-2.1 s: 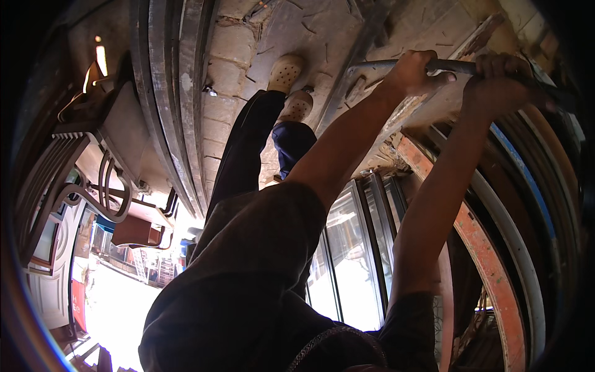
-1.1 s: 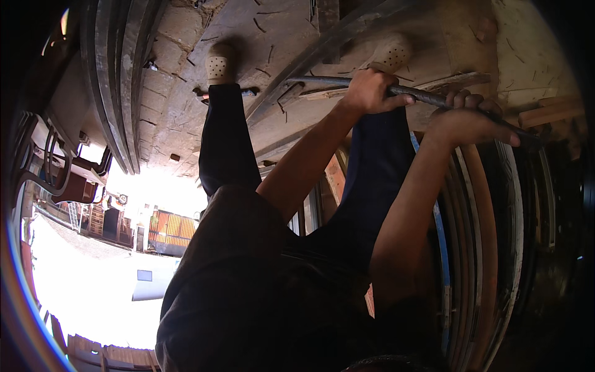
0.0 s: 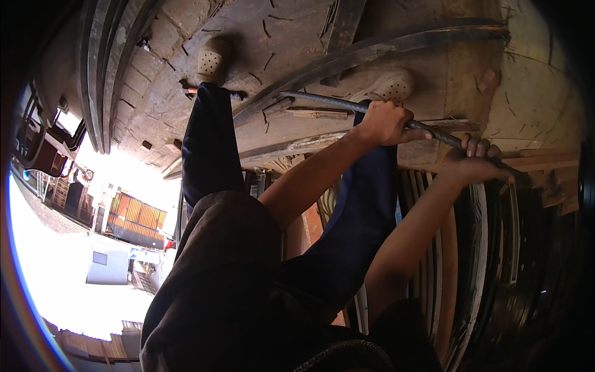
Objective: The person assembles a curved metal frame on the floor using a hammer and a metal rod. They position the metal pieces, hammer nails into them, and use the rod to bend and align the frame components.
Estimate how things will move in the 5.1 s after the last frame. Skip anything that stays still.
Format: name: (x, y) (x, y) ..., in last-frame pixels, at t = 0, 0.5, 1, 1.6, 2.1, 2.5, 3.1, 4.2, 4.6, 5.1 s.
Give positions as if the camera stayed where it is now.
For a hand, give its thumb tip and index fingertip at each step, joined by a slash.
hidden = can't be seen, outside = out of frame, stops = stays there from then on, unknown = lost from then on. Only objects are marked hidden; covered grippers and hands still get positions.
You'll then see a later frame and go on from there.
ribbed steel crowbar rod: (395, 118) (406, 100) (402, 93) (401, 64) (390, 75) (395, 75) (400, 59) (389, 123) (381, 129) (387, 69)
left hand: (428, 141)/(401, 127) (433, 113)/(407, 104) (435, 101)/(417, 94) (432, 76)/(419, 52) (343, 93)/(324, 64) (340, 90)/(326, 59) (330, 76)/(328, 54) (350, 121)/(335, 107) (333, 112)/(327, 101) (326, 86)/(305, 62)
right hand: (518, 189)/(490, 155) (513, 141)/(488, 115) (499, 108)/(480, 84) (504, 60)/(482, 50) (494, 66)/(471, 56) (488, 63)/(474, 57) (494, 56)/(474, 50) (509, 181)/(492, 156) (503, 227)/(481, 188) (505, 75)/(479, 58)

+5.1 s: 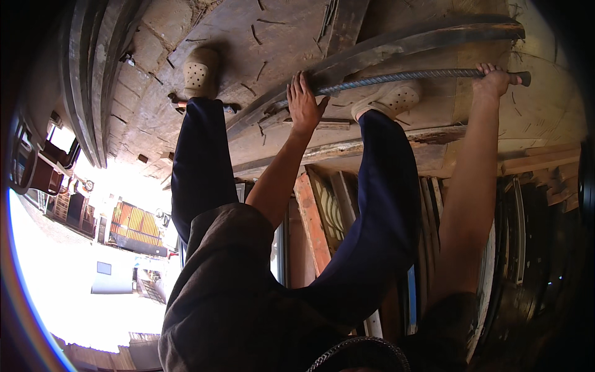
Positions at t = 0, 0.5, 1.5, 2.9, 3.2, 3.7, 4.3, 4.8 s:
ribbed steel crowbar rod: (395, 77) (395, 71) (397, 70) (390, 151) (391, 174) (370, 210) (374, 217) (350, 274)
left hand: (327, 97)/(303, 71) (313, 94)/(304, 71) (315, 89)/(309, 68) (337, 124)/(328, 121) (324, 120)/(317, 121) (311, 120)/(302, 124) (327, 135)/(314, 134) (328, 169)/(336, 144)
right hand: (521, 83)/(493, 64) (470, 53)/(490, 54) (502, 53)/(497, 57) (512, 246)/(500, 213) (502, 308)/(490, 269) outside/(419, 347) (441, 360)/(440, 322) outside/(411, 356)

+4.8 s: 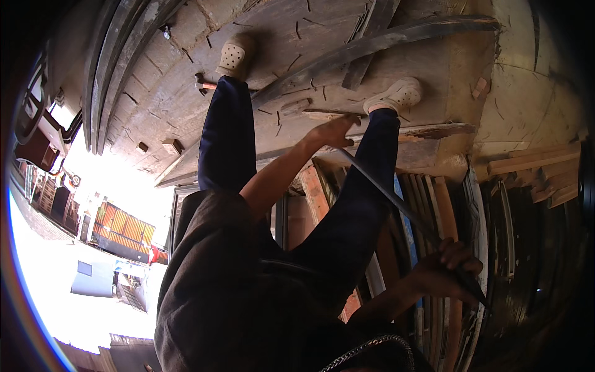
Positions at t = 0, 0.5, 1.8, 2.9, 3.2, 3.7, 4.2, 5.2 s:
ribbed steel crowbar rod: (395, 201) (388, 189) (210, 198) (225, 196) (223, 189) (222, 185) (227, 177) (236, 191)
long dark wooden beam: (302, 73) (312, 67) (242, 134) stops
left hand: (351, 142)/(358, 122) (330, 65)/(327, 55) (179, 230)/(188, 221) (198, 242)/(203, 244) (196, 238)/(201, 237) (192, 238)/(195, 240) (198, 228)/(199, 224) (213, 229)/(216, 234)
right hand: (478, 306)/(462, 265) (459, 264)/(433, 231) (180, 236)/(187, 227) (224, 187)/(218, 181) (225, 179)/(219, 171) (227, 177)/(219, 170) (226, 176)/(219, 172) (234, 184)/(230, 183)

